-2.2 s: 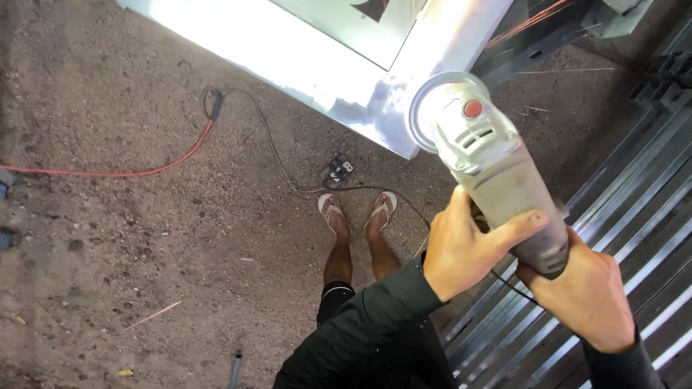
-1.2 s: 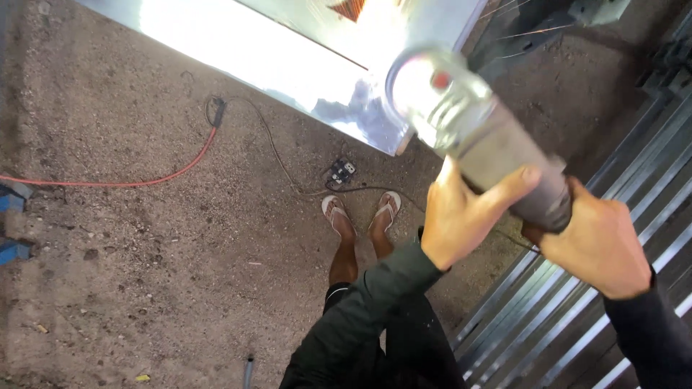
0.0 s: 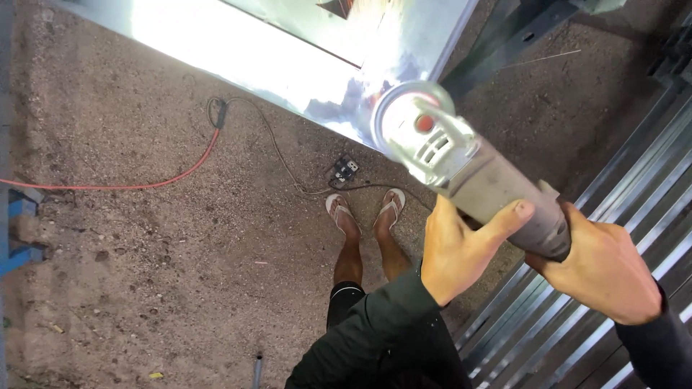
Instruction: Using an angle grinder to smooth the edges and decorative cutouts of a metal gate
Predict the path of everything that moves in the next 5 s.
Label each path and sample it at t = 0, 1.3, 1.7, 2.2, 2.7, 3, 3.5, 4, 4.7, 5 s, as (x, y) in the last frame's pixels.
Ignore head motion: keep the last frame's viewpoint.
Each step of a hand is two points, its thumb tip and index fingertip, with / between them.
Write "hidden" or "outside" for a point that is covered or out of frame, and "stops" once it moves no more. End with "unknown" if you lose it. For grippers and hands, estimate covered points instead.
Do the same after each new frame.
gray angle grinder: (470, 170) (497, 134) (497, 144) (476, 164) (484, 140) (473, 153) (435, 197) (429, 207) (422, 186) (426, 193)
left hand: (527, 204)/(508, 184) (553, 175)/(521, 149) (553, 182)/(517, 156) (535, 188)/(524, 172) (533, 183)/(506, 154) (519, 196)/(490, 167) (459, 241)/(441, 202) (444, 257)/(426, 218) (446, 222)/(428, 190) (451, 231)/(427, 198)
right hand: (528, 260)/(549, 209) (541, 236)/(575, 195) (543, 247)/(570, 200) (541, 249)/(561, 192) (529, 241)/(563, 203) (525, 251)/(553, 205) (470, 297)/(502, 261) (442, 309)/(485, 265) (454, 287)/(488, 247) (456, 295)/(491, 253)

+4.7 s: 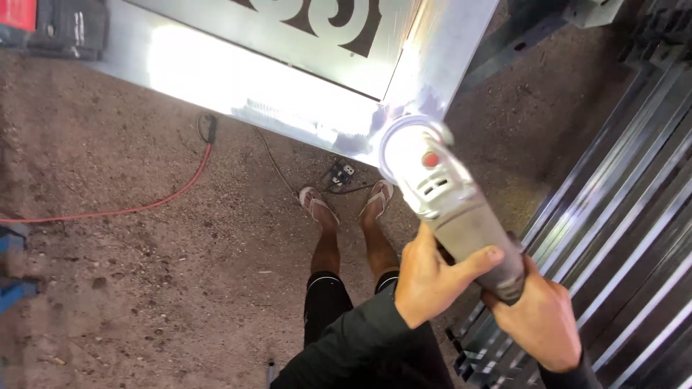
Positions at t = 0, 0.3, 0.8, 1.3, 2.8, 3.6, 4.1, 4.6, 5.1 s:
gray angle grinder: (451, 206) (454, 212) (471, 211) (447, 217) (453, 188) (479, 174) (447, 190) (442, 186) (438, 172)
left hand: (497, 253)/(463, 215) (500, 259)/(461, 220) (505, 259)/(465, 222) (493, 261)/(459, 224) (494, 235)/(460, 199) (508, 228)/(471, 199) (470, 242)/(439, 210) (470, 234)/(439, 208) (470, 220)/(439, 192)
right hand: (484, 294)/(509, 254) (485, 301)/(511, 258) (485, 301)/(519, 265) (477, 307)/(508, 267) (478, 279)/(506, 248) (487, 272)/(514, 250) (464, 284)/(493, 255) (461, 279)/(488, 253) (459, 269)/(487, 248)

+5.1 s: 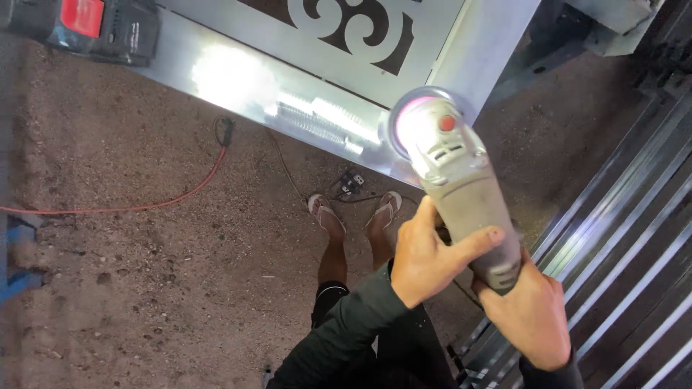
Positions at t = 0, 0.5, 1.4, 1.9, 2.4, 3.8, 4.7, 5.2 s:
gray angle grinder: (457, 187) (482, 191) (467, 186) (488, 185) (476, 217) (423, 226) (428, 232) (417, 244)
left hand: (495, 235)/(459, 207) (515, 236)/(481, 205) (512, 231)/(482, 200) (520, 236)/(487, 205) (517, 259)/(478, 230) (470, 258)/(413, 240) (473, 257)/(420, 236) (476, 252)/(429, 229)
right hand: (474, 283)/(501, 264) (489, 285)/(518, 257) (486, 278)/(517, 252) (489, 281)/(520, 255) (491, 306)/(517, 286) (398, 324)/(432, 309) (411, 328)/(431, 312) (397, 350)/(430, 340)

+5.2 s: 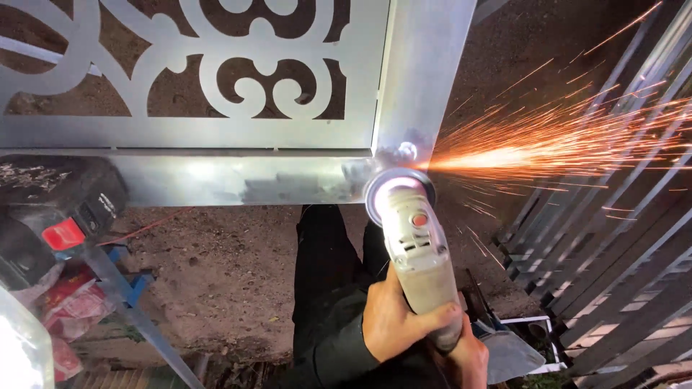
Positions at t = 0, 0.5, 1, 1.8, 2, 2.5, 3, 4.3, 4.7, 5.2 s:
gray angle grinder: (416, 255) (410, 241) (418, 247) (431, 229) (438, 230) (438, 234) (445, 219) (441, 223) (450, 217) (441, 222)
left hand: (451, 307)/(418, 262) (448, 295)/(417, 253) (450, 307)/(415, 260) (458, 307)/(425, 252) (468, 311)/(432, 256) (464, 320)/(433, 263) (486, 314)/(438, 260) (497, 315)/(441, 268) (494, 307)/(440, 261) (502, 313)/(445, 264)
right hand: (418, 337)/(448, 314) (414, 333)/(451, 309) (427, 327)/(457, 298) (449, 297)/(478, 267) (457, 299)/(485, 273) (457, 300)/(487, 271) (463, 280)/(491, 264) (462, 280)/(490, 261) stops

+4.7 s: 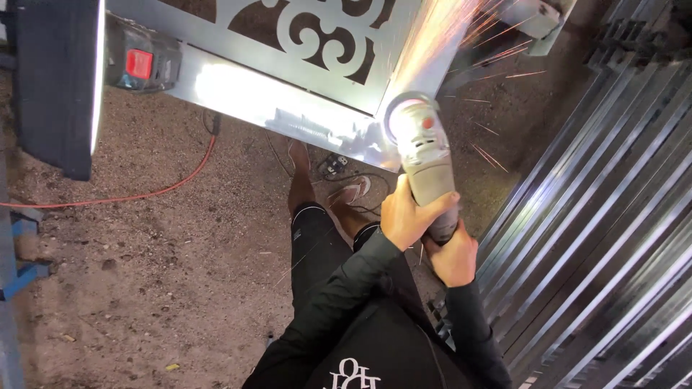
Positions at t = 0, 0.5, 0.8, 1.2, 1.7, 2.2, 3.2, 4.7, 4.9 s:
gray angle grinder: (425, 165) (419, 166) (429, 156) (425, 168) (437, 166) (426, 180) (396, 191) (427, 171) (439, 164)
left hand: (456, 197)/(416, 186) (462, 195)/(420, 186) (473, 187)/(427, 177) (479, 192)/(438, 170) (486, 196)/(438, 182) (466, 210)/(422, 195) (431, 202)/(400, 191) (465, 201)/(422, 192) (467, 199)/(425, 191)
right hand: (421, 237)/(445, 224) (423, 236)/(446, 224) (427, 230)/(449, 217) (434, 237)/(454, 220) (437, 240)/(460, 223) (421, 253)/(443, 246) (395, 268)/(424, 250) (441, 237)/(463, 224) (444, 236)/(467, 222)

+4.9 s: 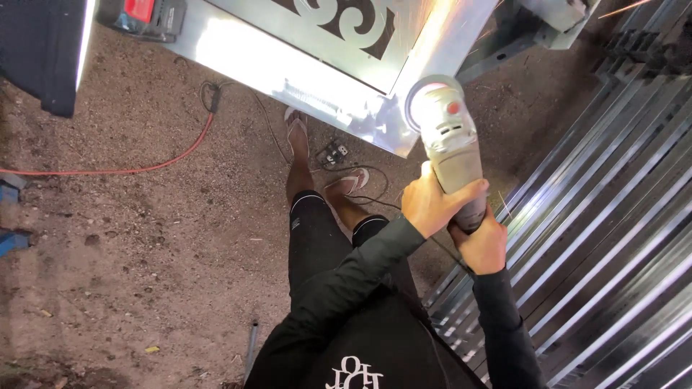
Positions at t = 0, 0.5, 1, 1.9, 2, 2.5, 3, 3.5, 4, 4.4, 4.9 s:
gray angle grinder: (451, 150) (457, 159) (435, 176) (438, 177) (437, 182) (459, 190) (467, 175) (471, 143) (488, 140) (475, 139) (484, 139)
left hand: (484, 184)/(436, 176) (496, 193)/(446, 184) (483, 204)/(437, 192) (488, 204)/(441, 191) (488, 205)/(441, 191) (499, 225)/(454, 214) (510, 206)/(471, 188) (522, 149)/(496, 151) (520, 160)/(489, 155) (510, 159)/(488, 155) (504, 171)/(478, 154)
right hand: (448, 227)/(472, 215) (452, 235)/(474, 221) (445, 246)/(466, 230) (445, 248)/(466, 234) (447, 250)/(468, 235) (466, 257)/(490, 243) (495, 242)/(517, 216) (547, 181)/(555, 145) (565, 177)/(568, 132) (560, 174)/(556, 130) (555, 181)/(562, 144)

